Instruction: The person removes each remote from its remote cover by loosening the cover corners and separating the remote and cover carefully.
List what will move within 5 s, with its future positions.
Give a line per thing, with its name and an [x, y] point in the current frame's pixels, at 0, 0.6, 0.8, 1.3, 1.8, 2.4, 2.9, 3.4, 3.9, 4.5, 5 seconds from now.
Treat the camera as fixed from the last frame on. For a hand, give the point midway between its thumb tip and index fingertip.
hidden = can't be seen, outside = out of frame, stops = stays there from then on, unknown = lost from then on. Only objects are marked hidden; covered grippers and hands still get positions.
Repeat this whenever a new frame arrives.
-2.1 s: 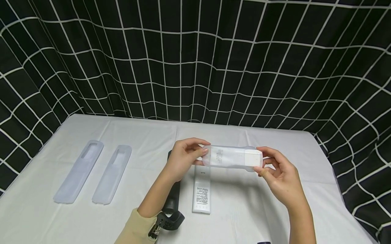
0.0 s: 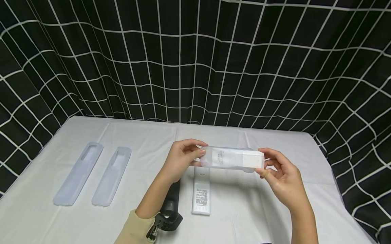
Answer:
small white remote: [238, 159] [239, 159] [239, 159] [239, 159] [240, 158] [241, 159] [243, 159] [245, 159] stops
short translucent remote cover: [226, 158] [226, 158] [226, 158] [224, 158] [223, 157] [222, 157] [222, 157] [221, 157] [221, 159] [222, 163] [223, 168]
right hand: [260, 157] [261, 158] [262, 158] [262, 157] [264, 158] [264, 158] [265, 158] [268, 158] [266, 157] [265, 150] [265, 149]

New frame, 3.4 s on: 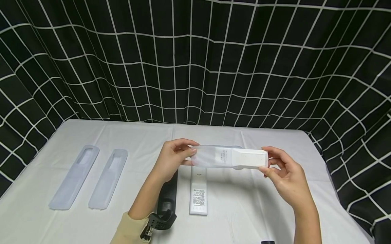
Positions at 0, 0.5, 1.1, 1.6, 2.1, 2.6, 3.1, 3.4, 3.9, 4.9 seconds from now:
short translucent remote cover: [218, 157] [218, 158] [218, 163] [219, 167] [219, 170] stops
left hand: [205, 146] [207, 148] [211, 152] [214, 156] [217, 159] [219, 160] [218, 161] [218, 160] stops
right hand: [263, 156] [261, 155] [261, 148] [260, 147] [260, 147] [256, 148] [261, 148] [263, 147] [264, 147] [267, 146]

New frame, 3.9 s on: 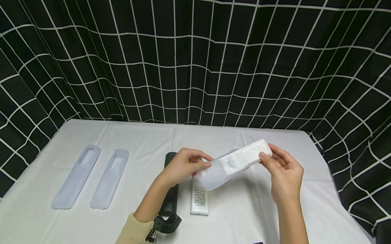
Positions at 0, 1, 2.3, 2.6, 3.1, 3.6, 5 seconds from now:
small white remote: [247, 157] [249, 156] [253, 154] [255, 154] [261, 153] [267, 153] [244, 163]
short translucent remote cover: [219, 171] [217, 171] [217, 170] [217, 170] [220, 171] [217, 169] [199, 156]
left hand: [218, 160] [216, 159] [216, 159] [216, 160] [218, 162] [214, 160] [198, 151]
right hand: [266, 147] [268, 146] [273, 145] [275, 145] [282, 145] [286, 145] [260, 146]

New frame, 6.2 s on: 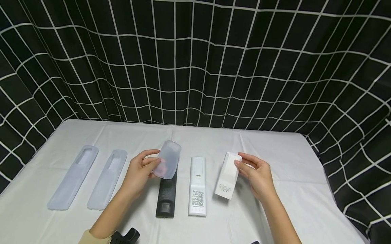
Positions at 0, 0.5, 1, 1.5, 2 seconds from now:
small white remote: [228, 176] [225, 179] [224, 181] stops
short translucent remote cover: [167, 160] [157, 163] [147, 169] [143, 176] [143, 179]
left hand: [172, 153] [162, 156] [154, 162] [150, 170] [149, 174]
right hand: [242, 155] [238, 158] [235, 160] stops

